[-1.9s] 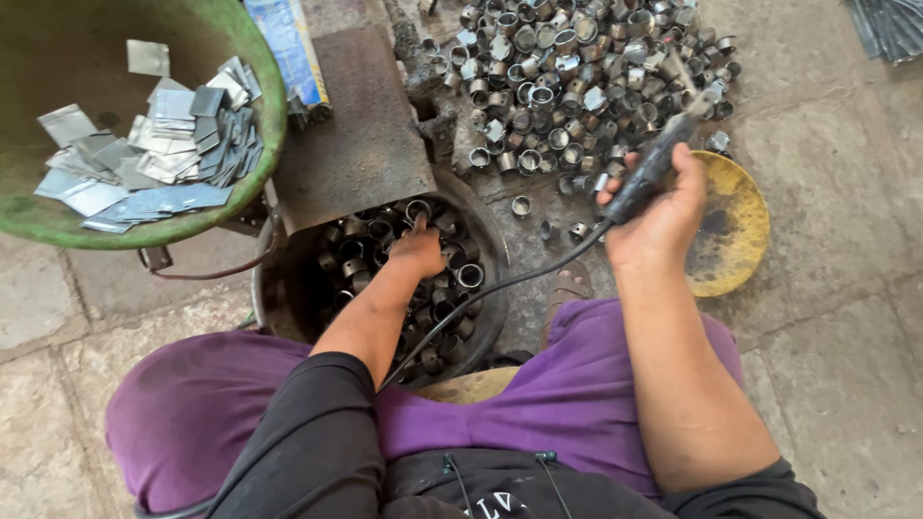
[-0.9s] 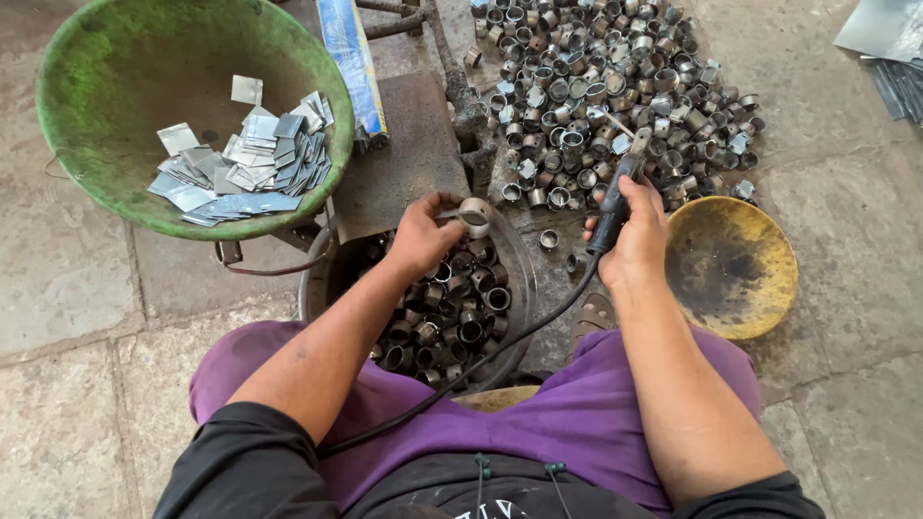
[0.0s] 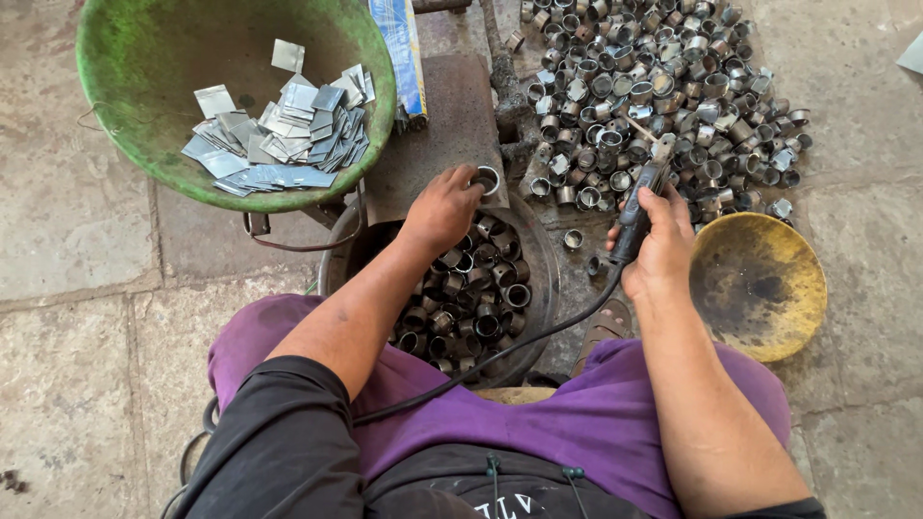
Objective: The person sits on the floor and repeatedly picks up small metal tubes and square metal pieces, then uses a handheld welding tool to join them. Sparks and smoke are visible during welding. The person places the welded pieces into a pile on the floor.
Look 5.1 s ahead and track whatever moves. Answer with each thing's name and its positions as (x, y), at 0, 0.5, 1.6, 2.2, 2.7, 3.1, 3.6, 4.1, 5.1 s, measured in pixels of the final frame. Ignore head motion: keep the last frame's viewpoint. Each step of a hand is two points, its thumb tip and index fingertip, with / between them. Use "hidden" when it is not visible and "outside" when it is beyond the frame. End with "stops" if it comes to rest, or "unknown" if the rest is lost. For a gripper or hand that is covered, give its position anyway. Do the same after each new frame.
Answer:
black welding electrode holder with cable: (640, 205) (637, 202) (620, 212) (614, 204) (605, 210) (590, 201) (575, 219) (571, 218) (563, 223)
square metal piece: hidden hidden hidden (467, 150) (482, 179) (481, 177) (470, 162) (462, 161) (474, 178)
left hand: (474, 202)/(479, 192) (473, 207)/(478, 188) (350, 127)/(342, 120) (459, 175)/(452, 139) (476, 201)/(466, 167) (479, 201)/(463, 154) (467, 185)/(449, 138) (458, 184)/(435, 136) (470, 201)/(451, 150)
right hand: (645, 193)/(654, 175) (640, 194)/(646, 176) (621, 201)/(628, 183) (614, 199)/(624, 180) (604, 208)/(617, 186) (566, 221)/(605, 184) (545, 239)/(586, 198) (546, 238)/(584, 197) (537, 244)/(573, 201)

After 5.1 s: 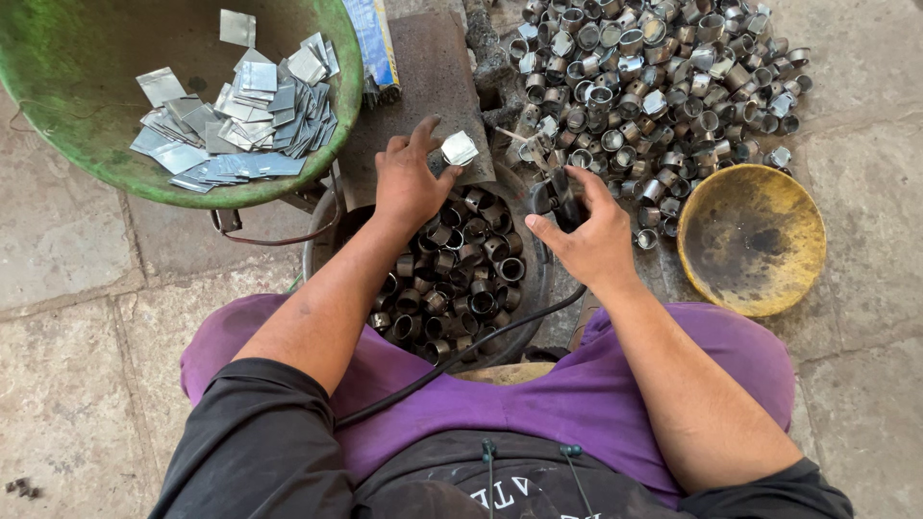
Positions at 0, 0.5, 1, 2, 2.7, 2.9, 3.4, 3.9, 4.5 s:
black welding electrode holder with cable: (555, 195) (541, 198) (539, 202) (534, 204) (531, 206) (534, 205) (580, 174) (516, 200) (483, 215)
left hand: (456, 173)/(432, 118) (455, 170)/(440, 123) (457, 168)/(452, 153) (461, 172)/(454, 154) (451, 166)/(445, 149) (450, 175)/(449, 150) (467, 183)/(454, 145) (438, 138)/(436, 112) (382, 86)/(377, 62)
right hand: (528, 219)/(566, 170) (516, 228)/(553, 178) (513, 231)/(547, 182) (510, 233)/(541, 184) (510, 237)/(541, 186) (511, 234)/(540, 191) (565, 180)/(587, 154) (521, 221)/(538, 180) (488, 242)/(491, 203)

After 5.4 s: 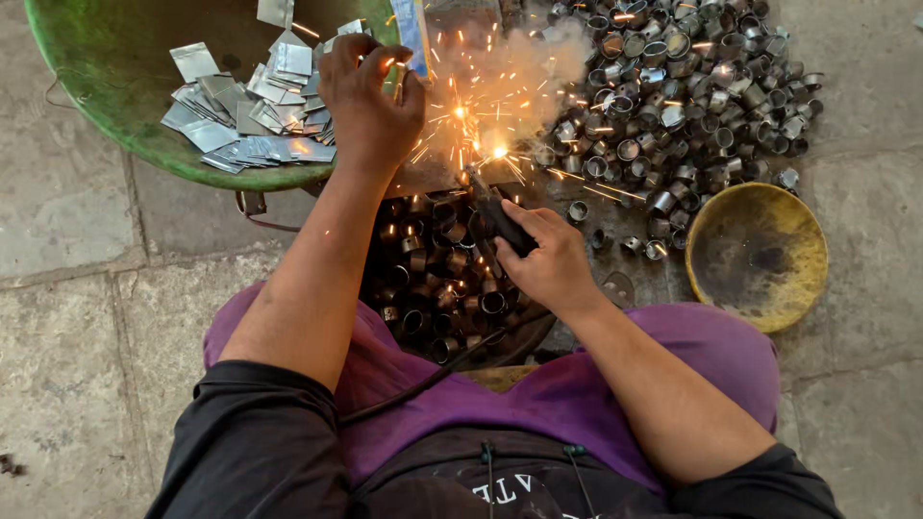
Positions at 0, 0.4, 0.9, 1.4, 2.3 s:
black welding electrode holder with cable: (498, 216) (497, 214) (544, 194) (574, 207) (547, 204)
right hand: (499, 242)/(505, 200) (499, 241)/(508, 203) (539, 208)/(570, 165) (541, 231)/(587, 178) (525, 242)/(560, 192)

